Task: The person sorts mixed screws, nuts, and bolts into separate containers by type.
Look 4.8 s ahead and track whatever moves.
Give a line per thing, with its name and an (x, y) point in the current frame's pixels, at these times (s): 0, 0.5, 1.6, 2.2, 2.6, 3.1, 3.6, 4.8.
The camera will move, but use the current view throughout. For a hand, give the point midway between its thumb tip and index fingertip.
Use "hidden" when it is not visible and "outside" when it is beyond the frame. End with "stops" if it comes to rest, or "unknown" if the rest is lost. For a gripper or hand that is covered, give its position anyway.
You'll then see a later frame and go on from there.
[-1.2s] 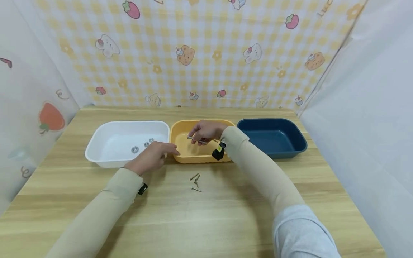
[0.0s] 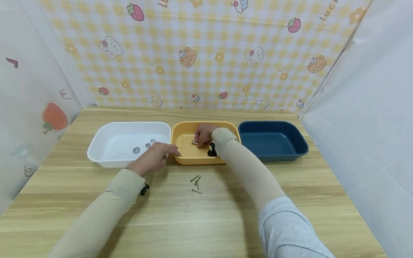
small dark screw: (194, 178) (194, 178) (194, 178) (194, 178) (197, 179) (211, 169) (226, 159) hidden
left hand: (168, 157) (175, 158) (189, 182) (185, 179) (189, 179) (207, 174) (227, 161) (249, 131)
right hand: (194, 146) (208, 130) (309, 130) (300, 138) (299, 140) stops

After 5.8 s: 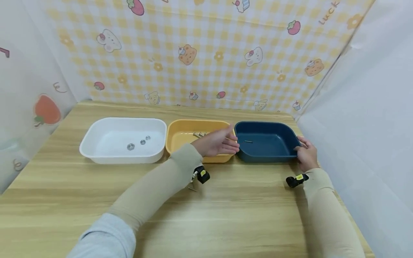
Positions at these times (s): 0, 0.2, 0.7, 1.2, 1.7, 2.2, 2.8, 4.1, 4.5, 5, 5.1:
small dark screw: hidden hidden hidden (196, 181) (200, 179) (222, 160) (246, 140) hidden (257, 138) stops
left hand: (234, 134) (225, 151) (193, 181) (189, 185) (197, 181) (213, 167) (243, 144) (245, 131) (245, 124) (240, 132) (235, 139)

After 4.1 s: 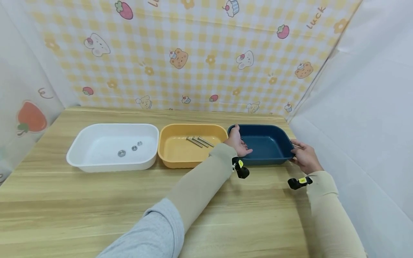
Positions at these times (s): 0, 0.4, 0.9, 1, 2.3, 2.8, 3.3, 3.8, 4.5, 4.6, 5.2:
small dark screw: hidden hidden hidden hidden (187, 191) (205, 176) (221, 162) (232, 153) (245, 141) (246, 142) (246, 145)
left hand: (238, 134) (238, 126) (233, 135) (228, 142) (184, 187) (192, 179) (221, 164) (237, 146) (241, 134) stops

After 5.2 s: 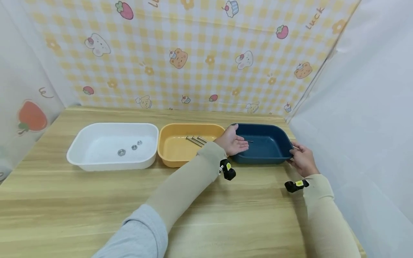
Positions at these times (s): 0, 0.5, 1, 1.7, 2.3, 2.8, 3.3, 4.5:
small dark screw: (185, 195) (185, 195) (185, 195) hidden hidden (214, 168) (225, 152) hidden
left hand: (239, 132) (234, 142) (198, 190) (181, 198) (182, 198) (213, 172) (226, 153) unknown

